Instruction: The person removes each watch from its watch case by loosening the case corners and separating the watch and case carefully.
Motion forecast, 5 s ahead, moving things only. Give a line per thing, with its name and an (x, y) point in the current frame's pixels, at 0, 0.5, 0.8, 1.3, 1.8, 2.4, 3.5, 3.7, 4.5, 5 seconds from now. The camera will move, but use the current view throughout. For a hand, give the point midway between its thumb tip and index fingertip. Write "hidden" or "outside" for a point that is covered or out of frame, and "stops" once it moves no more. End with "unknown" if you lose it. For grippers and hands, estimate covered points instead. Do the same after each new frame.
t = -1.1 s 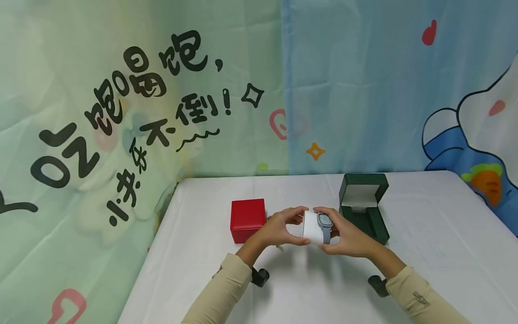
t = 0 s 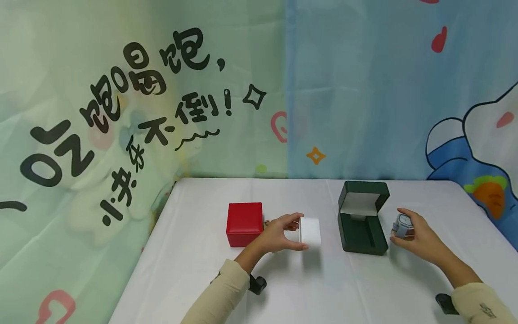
digital watch with blue-gray strap: (403, 226) (400, 230) (399, 234) (397, 234) (396, 228) (395, 224) stops
white watch cushion: (310, 231) (305, 232) (307, 235) (308, 238) (307, 237) (305, 235) (300, 236) (299, 235) (335, 233) (356, 227)
left hand: (319, 226) (314, 225) (315, 226) (316, 229) (316, 228) (314, 226) (308, 229) (306, 227) (342, 227) (362, 219)
right hand: (401, 220) (399, 224) (398, 226) (398, 224) (397, 217) (398, 212) (326, 221) (311, 228) (347, 228) (367, 219)

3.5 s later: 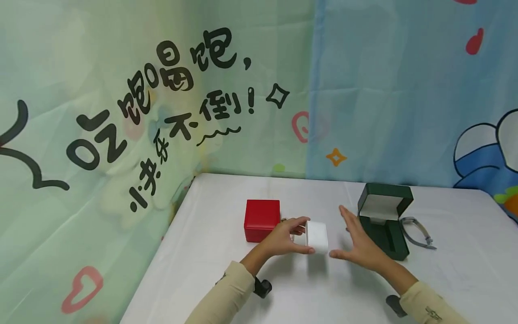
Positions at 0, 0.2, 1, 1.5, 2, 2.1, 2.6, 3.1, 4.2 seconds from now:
white watch cushion: (317, 237) (316, 236) (354, 236) (375, 232) (381, 234) stops
left hand: (326, 230) (324, 229) (362, 230) (383, 224) (388, 226) (388, 226) (389, 228) (388, 231) (375, 228)
right hand: (345, 223) (329, 230) (367, 232) (389, 225) (394, 226) (394, 227) (393, 229) (394, 226) (404, 191)

